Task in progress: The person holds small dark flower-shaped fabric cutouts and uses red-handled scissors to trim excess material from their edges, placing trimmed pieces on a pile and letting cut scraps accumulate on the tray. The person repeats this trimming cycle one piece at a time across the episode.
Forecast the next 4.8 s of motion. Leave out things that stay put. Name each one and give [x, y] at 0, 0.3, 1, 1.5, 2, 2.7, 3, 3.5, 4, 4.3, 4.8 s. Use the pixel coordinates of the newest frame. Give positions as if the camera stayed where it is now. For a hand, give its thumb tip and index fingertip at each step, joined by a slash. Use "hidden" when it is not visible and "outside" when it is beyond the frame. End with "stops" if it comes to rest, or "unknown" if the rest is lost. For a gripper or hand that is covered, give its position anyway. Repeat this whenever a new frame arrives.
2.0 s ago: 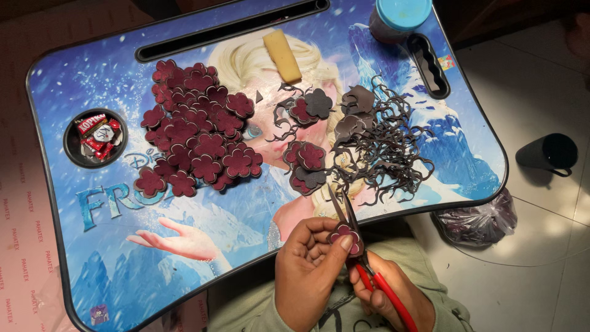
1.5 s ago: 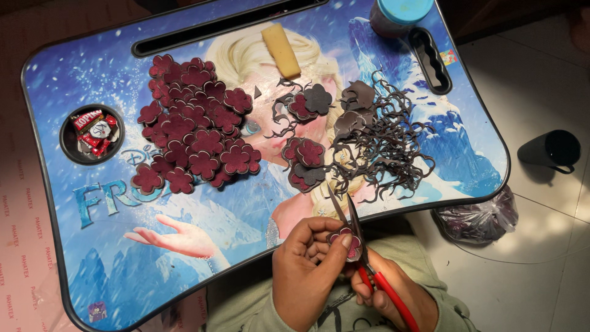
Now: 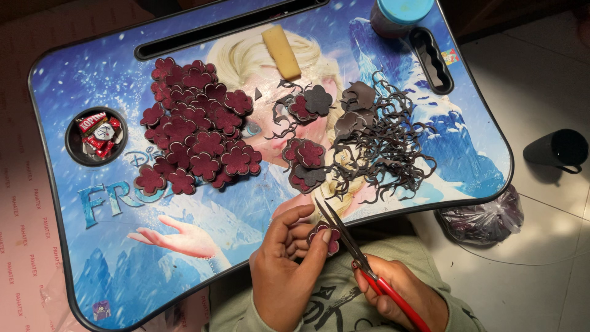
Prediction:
maroon flower-shaped fabric cutout: [324, 238] [323, 237] [321, 232] [330, 230] [330, 231] [336, 228] [336, 229] [334, 230] [329, 231] stops
left hand: [326, 234]/[310, 208] [324, 233]/[309, 206] [327, 233]/[305, 199] [334, 235]/[307, 195] [332, 235]/[304, 197] [341, 235]/[314, 196] [340, 233]/[317, 198] [338, 234]/[316, 198] [332, 235]/[313, 202] stops
right hand: [385, 300]/[369, 293] [385, 302]/[370, 292] [383, 303]/[373, 292] [383, 298]/[357, 281] [383, 298]/[352, 275] [382, 288]/[355, 273] [382, 288]/[358, 275] [384, 290]/[361, 279] [382, 294]/[366, 287] [384, 295]/[361, 283] [382, 297]/[367, 286]

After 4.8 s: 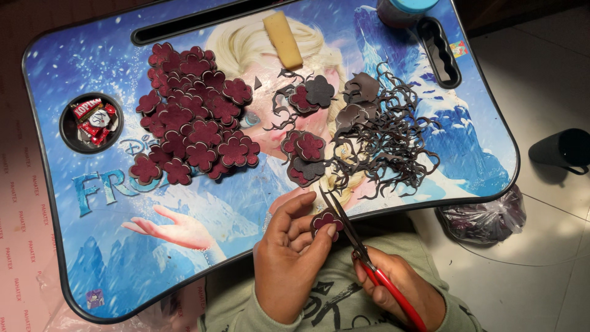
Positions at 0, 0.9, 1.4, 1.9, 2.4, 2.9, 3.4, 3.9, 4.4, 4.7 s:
maroon flower-shaped fabric cutout: [326, 226] [320, 223] [324, 217] [332, 226] [333, 227] [333, 228] [344, 231] stops
left hand: [330, 230]/[313, 197] [318, 223]/[298, 189] [323, 223]/[299, 185] [331, 232]/[308, 189] [333, 231]/[313, 190] [332, 229]/[314, 190] [346, 236]/[327, 198] [350, 234]/[344, 211] stops
right hand: [378, 293]/[364, 282] [384, 301]/[375, 289] [380, 297]/[367, 284] [378, 293]/[349, 272] [379, 291]/[353, 274] [380, 293]/[358, 279] [388, 289]/[348, 267] [390, 284]/[352, 267] [386, 282]/[356, 268] [386, 284]/[351, 267]

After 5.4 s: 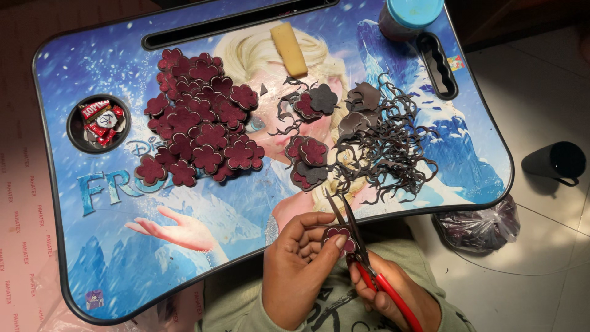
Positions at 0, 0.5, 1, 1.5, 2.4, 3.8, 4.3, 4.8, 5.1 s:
maroon flower-shaped fabric cutout: [339, 241] [330, 240] [326, 240] [330, 238] [329, 238] [339, 240] [349, 240] stops
left hand: [339, 242]/[333, 219] [330, 238]/[322, 214] [328, 237]/[315, 209] [336, 240]/[312, 198] [334, 239]/[310, 196] [339, 242]/[322, 209] [350, 241]/[342, 223] [347, 239]/[341, 222] [349, 242]/[347, 231]
right hand: [384, 295]/[353, 282] [383, 300]/[357, 288] [384, 300]/[362, 292] [380, 298]/[349, 277] [382, 300]/[360, 288] [384, 301]/[350, 281] [387, 295]/[350, 277] [386, 291]/[356, 280] [386, 296]/[349, 272]

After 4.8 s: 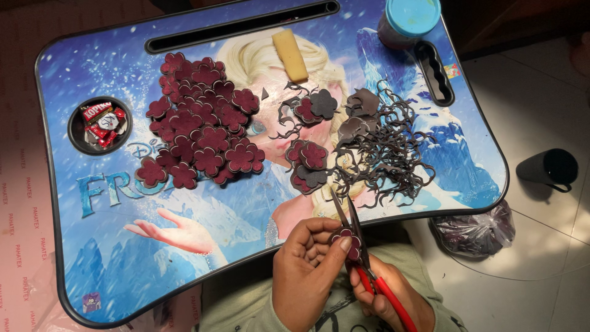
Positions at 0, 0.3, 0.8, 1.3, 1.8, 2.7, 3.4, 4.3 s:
maroon flower-shaped fabric cutout: [347, 244] [346, 247] [341, 249] [333, 247] [324, 242] [334, 243] [330, 242] [321, 237]
left hand: [345, 243]/[340, 226] [347, 246]/[345, 235] [341, 245]/[335, 227] [331, 242]/[327, 223] [324, 237]/[317, 215] [339, 247]/[320, 212] [333, 245]/[314, 209] [318, 240]/[295, 202]
right hand: [384, 296]/[353, 284] [384, 301]/[347, 276] [383, 301]/[357, 288] [382, 302]/[359, 293] [379, 307]/[366, 296] [377, 304]/[350, 276] [380, 307]/[360, 291] [375, 311]/[369, 297]

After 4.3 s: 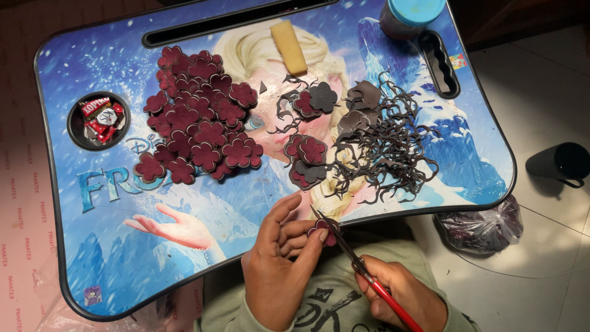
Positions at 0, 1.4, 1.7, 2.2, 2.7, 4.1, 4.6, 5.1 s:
maroon flower-shaped fabric cutout: [323, 232] [347, 243] [347, 243] [346, 246] [338, 243] [338, 242] stops
left hand: [320, 236]/[297, 197] [345, 247]/[333, 212] [346, 246]/[333, 212] [347, 251]/[334, 214] [339, 246]/[323, 208] [343, 245]/[322, 205] [343, 245]/[322, 205] [333, 240]/[315, 204]
right hand: [377, 307]/[372, 293] [388, 298]/[357, 282] [387, 297]/[358, 281] [386, 299]/[349, 264] [384, 297]/[359, 283] [383, 300]/[349, 269] [384, 299]/[355, 280] [386, 302]/[367, 290]

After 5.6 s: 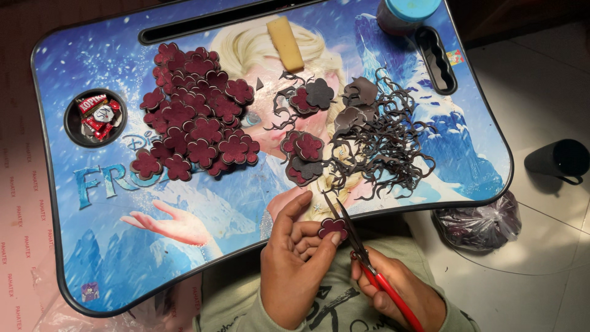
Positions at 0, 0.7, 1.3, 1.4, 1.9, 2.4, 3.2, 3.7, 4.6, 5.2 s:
red-handled scissors: [362, 255] [360, 259] [361, 262] [360, 261] [363, 256] [363, 255] [361, 255] [362, 256] [364, 248] [371, 234]
maroon flower-shaped fabric cutout: [333, 231] [331, 233] [329, 234] [330, 234] [345, 238] [345, 237] [341, 241] [338, 242] [331, 233] [327, 209]
left hand: [335, 239]/[308, 197] [332, 238]/[311, 198] [326, 237]/[298, 194] [328, 237]/[304, 194] [345, 241]/[329, 206] [347, 239]/[335, 216] [344, 243]/[336, 221] [339, 242]/[335, 224] [326, 233]/[322, 213] [298, 210]/[308, 189]
right hand: [380, 295]/[356, 279] [380, 303]/[362, 285] [377, 304]/[369, 289] [377, 305]/[363, 287] [379, 297]/[345, 267] [377, 293]/[348, 271] [378, 292]/[348, 264] [377, 295]/[348, 267] [378, 288]/[364, 275] [373, 263]/[359, 248]

